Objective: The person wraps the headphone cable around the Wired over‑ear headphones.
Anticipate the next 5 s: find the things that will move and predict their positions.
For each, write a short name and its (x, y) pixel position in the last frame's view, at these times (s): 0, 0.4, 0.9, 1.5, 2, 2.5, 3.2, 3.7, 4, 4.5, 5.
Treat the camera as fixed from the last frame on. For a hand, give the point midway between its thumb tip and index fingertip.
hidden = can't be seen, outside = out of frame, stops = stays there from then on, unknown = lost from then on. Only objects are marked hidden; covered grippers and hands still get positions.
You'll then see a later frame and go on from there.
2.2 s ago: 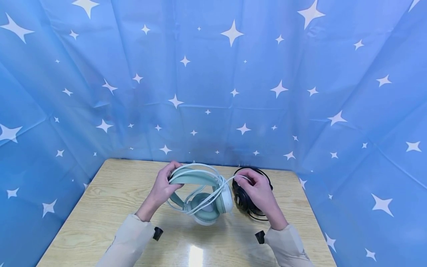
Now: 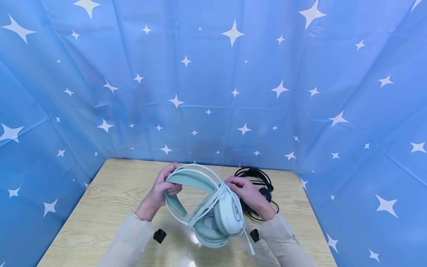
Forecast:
mint green wired over-ear headphones: (206, 205) (203, 209) (210, 194) (214, 173) (213, 173) (208, 174) (208, 176) (204, 177) (203, 178) (203, 184) (205, 192)
left hand: (185, 181) (182, 182) (183, 173) (187, 170) (186, 171) (184, 172) (187, 172) (188, 173) (189, 176) (190, 180) (195, 181)
right hand: (229, 185) (232, 194) (233, 194) (220, 203) (216, 206) (213, 209) (212, 212) (215, 212) (218, 209) (229, 201) (235, 197)

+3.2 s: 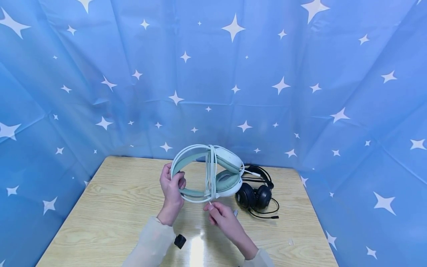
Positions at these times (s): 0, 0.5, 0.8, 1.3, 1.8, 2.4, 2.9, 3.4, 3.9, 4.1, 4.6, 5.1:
mint green wired over-ear headphones: (208, 174) (204, 175) (203, 176) (203, 182) (205, 190) (203, 200) (202, 206) (201, 209) (203, 209) (203, 208) stops
left hand: (186, 170) (188, 171) (188, 173) (190, 178) (195, 179) (195, 184) (194, 185) (193, 186) (196, 185) (196, 184) (198, 183) (201, 181)
right hand: (212, 210) (215, 210) (218, 207) (230, 199) (235, 195) (237, 194) (238, 190) (235, 188) (230, 187) stops

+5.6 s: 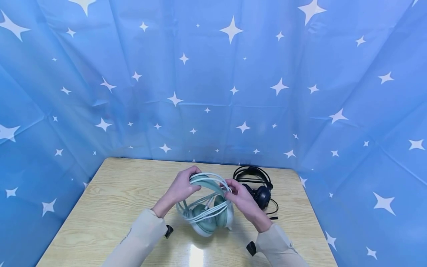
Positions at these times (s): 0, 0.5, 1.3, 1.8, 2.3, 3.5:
mint green wired over-ear headphones: (206, 204) (204, 201) (204, 203) (202, 203) (202, 195) hidden
left hand: (205, 183) (199, 177) (204, 177) (198, 167) (180, 174) unknown

